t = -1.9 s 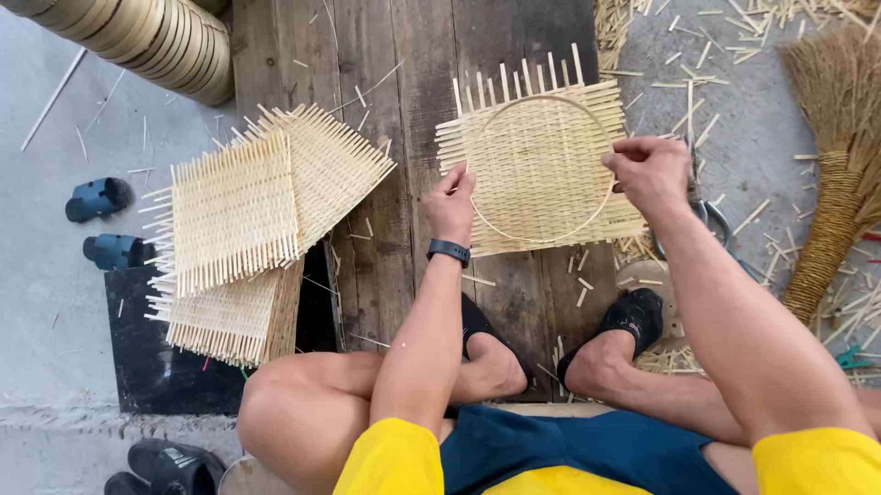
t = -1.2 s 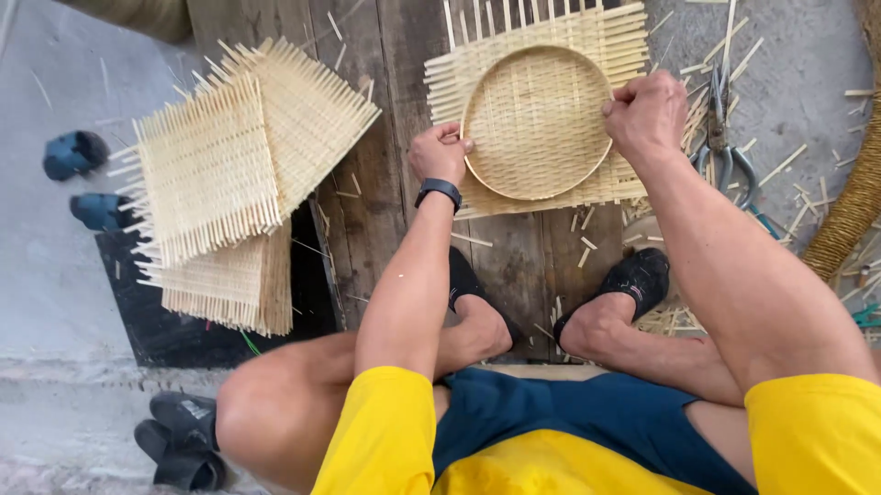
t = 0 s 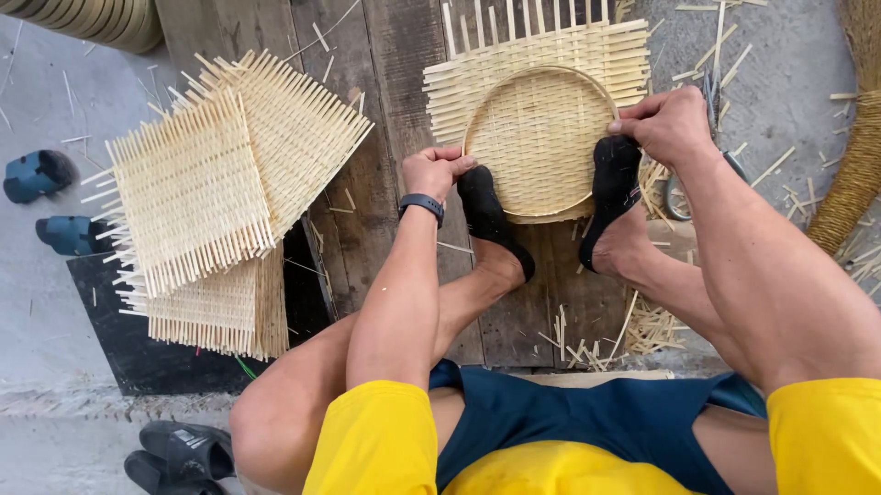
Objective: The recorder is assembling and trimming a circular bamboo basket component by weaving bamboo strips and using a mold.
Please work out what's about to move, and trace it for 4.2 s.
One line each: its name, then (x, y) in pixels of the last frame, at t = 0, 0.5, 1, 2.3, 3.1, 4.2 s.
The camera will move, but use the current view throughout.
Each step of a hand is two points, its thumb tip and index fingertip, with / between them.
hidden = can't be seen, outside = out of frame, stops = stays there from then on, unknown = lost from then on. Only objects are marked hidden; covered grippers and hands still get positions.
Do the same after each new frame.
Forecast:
woven bamboo mat (basket base): (540, 127) (549, 110) (559, 115) (542, 147) (547, 159) (566, 112)
bamboo rim hoop: (541, 143) (551, 132) (555, 138) (541, 149) (547, 154) (560, 120)
left hand: (469, 160)/(461, 153) (527, 65)/(526, 58) (526, 59)/(527, 58) (524, 73)/(501, 70) (475, 124)/(481, 131) (563, 125)/(518, 94)
right hand: (616, 127)/(626, 117) (512, 214)/(502, 149) (514, 206)/(510, 145) (564, 13)/(539, 35) (485, 81)/(508, 87) (791, 184)/(823, 194)

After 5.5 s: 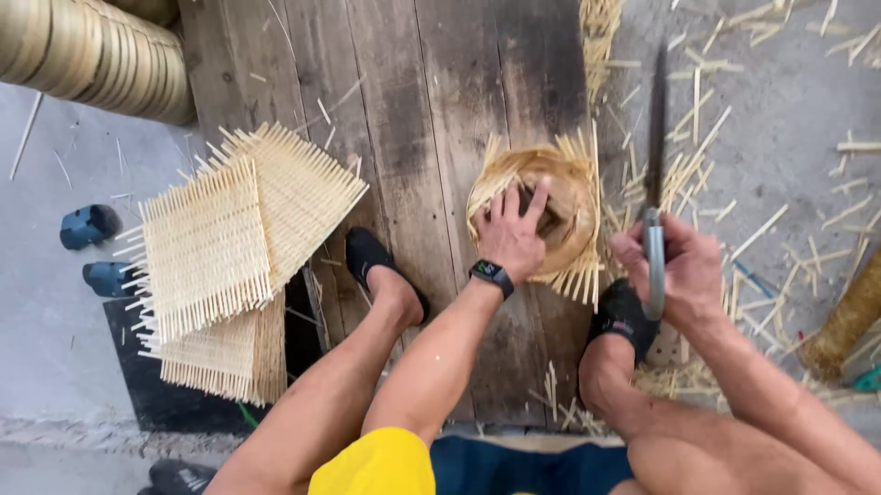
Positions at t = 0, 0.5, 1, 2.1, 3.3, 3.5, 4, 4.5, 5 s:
woven bamboo mat (basket base): (537, 213) (528, 211) (530, 218) (546, 205) (549, 219) stops
bamboo rim hoop: (534, 216) (526, 214) (530, 221) (546, 207) (550, 222) stops
round wooden mold: (540, 209) (536, 207) (535, 218) (553, 200) (559, 214) (557, 214) (560, 221) (556, 213) (559, 221)
large metal scissors: (655, 199) (642, 224) (676, 204) (650, 208) (632, 188) (650, 190) (640, 189) (643, 184) (645, 183)
woven bamboo offcut strip: hidden hidden hidden hidden hidden hidden (609, 191) (633, 200) (644, 212)
left hand: (531, 240)/(539, 177) (571, 225)/(532, 169) (548, 265)/(568, 222) (583, 196)/(532, 177) (579, 238)/(568, 195) (570, 239)/(547, 183) (551, 270)/(571, 211) (583, 240)/(508, 183) (578, 250)/(513, 179)
right hand: (610, 245)/(621, 253) (617, 252)/(636, 264) (634, 228)/(640, 234) (658, 232)/(688, 226) (648, 212)/(682, 198) (669, 208)/(699, 206) (652, 202)/(689, 183) (664, 199)/(687, 184) (673, 203)/(690, 198)

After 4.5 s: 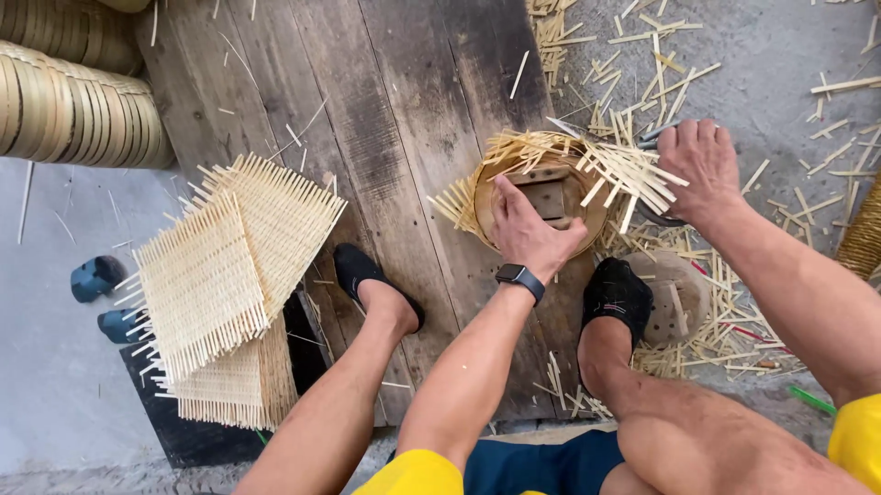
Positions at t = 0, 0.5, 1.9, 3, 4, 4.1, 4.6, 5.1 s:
woven bamboo mat (basket base): (541, 197) (542, 201) (529, 212) (528, 219) (526, 227) (526, 228) (537, 188) (545, 199)
bamboo rim hoop: (541, 199) (542, 203) (529, 212) (528, 219) (526, 227) (526, 228) (537, 188) (545, 199)
round wooden mold: (544, 197) (548, 203) (529, 206) (529, 213) (522, 224) (519, 230) (539, 220) (548, 230)
large metal scissors: (636, 154) (639, 152) (642, 167) (632, 170) (649, 110) (694, 113) (691, 143) (691, 143)
woven bamboo offcut strip: (626, 172) (642, 182) (661, 127) (652, 118) (536, 42) (655, 117) (610, 124) (610, 124)
left hand: (575, 219)/(492, 173) (571, 231)/(496, 168) (566, 223)/(529, 168) (545, 253)/(505, 173) (540, 261)/(526, 178) (489, 183)/(468, 176) (511, 208)/(513, 177) (483, 230)/(476, 186)
right hand: (658, 167)/(681, 148) (671, 169)/(689, 162) (654, 176)/(667, 159) (652, 180)/(671, 171) (661, 158)/(703, 156) (681, 161)/(735, 133) (575, 188)/(564, 161) (599, 195)/(590, 163)

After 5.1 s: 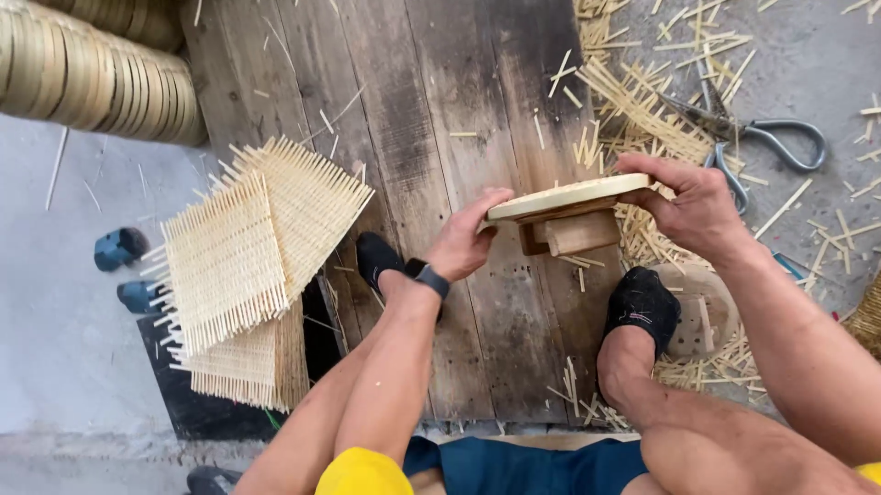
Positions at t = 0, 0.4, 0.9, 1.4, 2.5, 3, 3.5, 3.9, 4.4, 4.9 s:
woven bamboo mat (basket base): (567, 197) (569, 188) (556, 222) (549, 204) (556, 216) (556, 219) (519, 235) (510, 236) (514, 233) (538, 237)
bamboo rim hoop: (567, 197) (569, 188) (556, 222) (549, 204) (556, 216) (556, 219) (519, 235) (510, 236) (514, 232) (539, 236)
round wooden mold: (570, 228) (571, 216) (553, 222) (563, 214) (570, 235) (569, 235) (657, 221) (693, 229) (683, 228) (733, 220)
left hand: (502, 225)/(499, 180) (503, 218)/(504, 198) (530, 268)/(531, 256) (511, 249)/(509, 227) (515, 190)/(519, 188) (520, 185)/(529, 192) (460, 204)/(461, 211) (416, 218)/(429, 216) (456, 248)/(461, 243) (469, 241)/(473, 228)
right hand: (626, 195)/(618, 162) (633, 186)/(628, 163) (603, 243)/(602, 244) (600, 231)/(649, 179) (554, 256)/(614, 197) (549, 266)/(604, 201) (668, 251)/(702, 202) (704, 259)/(751, 207) (694, 255)/(746, 205) (701, 234)/(782, 175)

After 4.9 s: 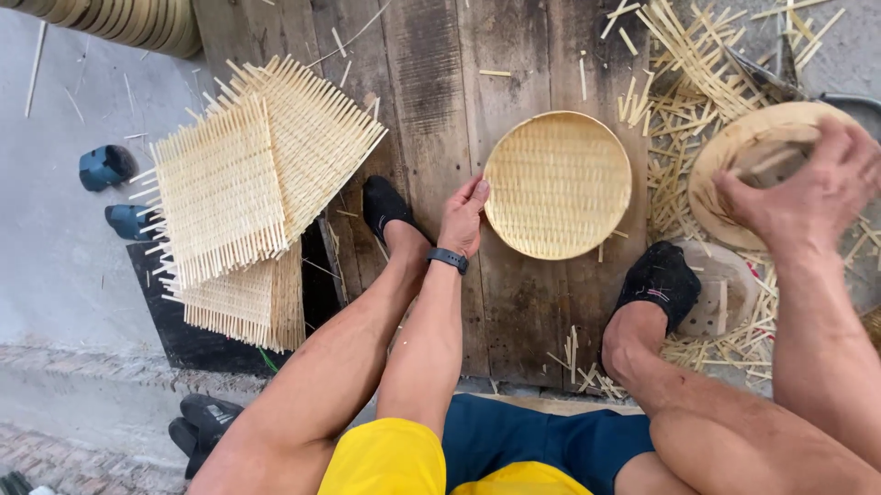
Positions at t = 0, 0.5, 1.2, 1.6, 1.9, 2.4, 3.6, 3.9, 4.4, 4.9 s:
woven bamboo mat (basket base): (556, 184) (598, 231) (594, 233) (599, 230) (600, 232) (538, 138) outside stops
bamboo rim hoop: (556, 184) (594, 232) (588, 235) (591, 233) (592, 235) (537, 139) hidden hidden hidden hidden
round wooden mold: (778, 175) (786, 155) (786, 155) (786, 155) (786, 155) (786, 155) (773, 159) (687, 165) (569, 160) (563, 147)
square woven bamboo mat: (220, 191) (220, 191) (220, 191) (220, 191) (220, 191) (220, 191) (220, 191) (220, 191) (220, 191) (189, 188)
left hand: (481, 184)/(486, 171) (522, 175)/(537, 166) (531, 175)/(543, 169) (531, 173)/(543, 166) (533, 173)/(544, 166) (462, 161)/(464, 155) (574, 189)/(573, 176) (561, 177)/(570, 179) (403, 139)/(372, 118) (239, 192)/(227, 189)
right hand: (734, 191)/(842, 128) (637, 147)/(620, 148) (654, 145)/(633, 160) (623, 181)/(624, 175) (621, 179)/(623, 167) (683, 204)/(676, 200) (717, 176)/(810, 129) (721, 160)/(748, 121) (638, 180)/(627, 172) (645, 195)/(634, 199)

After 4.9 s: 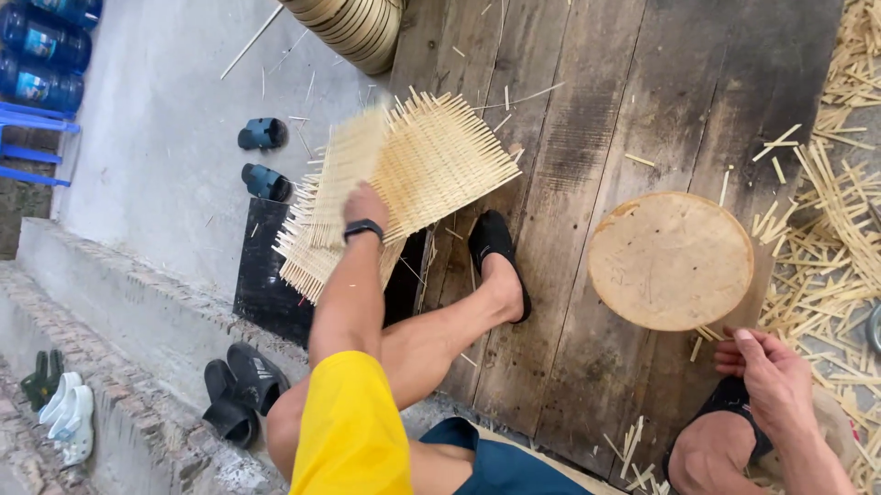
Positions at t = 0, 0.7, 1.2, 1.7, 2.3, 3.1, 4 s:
square woven bamboo mat: (347, 176) (693, 258) (705, 250) (687, 245) (720, 261) stops
thin bamboo hoop: hidden hidden hidden hidden outside outside (854, 339)
left hand: (371, 194)/(362, 188) (609, 336)/(637, 312) (576, 238)/(577, 225) (578, 228)/(549, 202) (571, 228)/(526, 190) (550, 193)/(510, 169) (771, 232)/(734, 160)
right hand: (743, 332)/(729, 333) (748, 293)/(758, 278) (749, 275)/(787, 265) outside outside outside outside

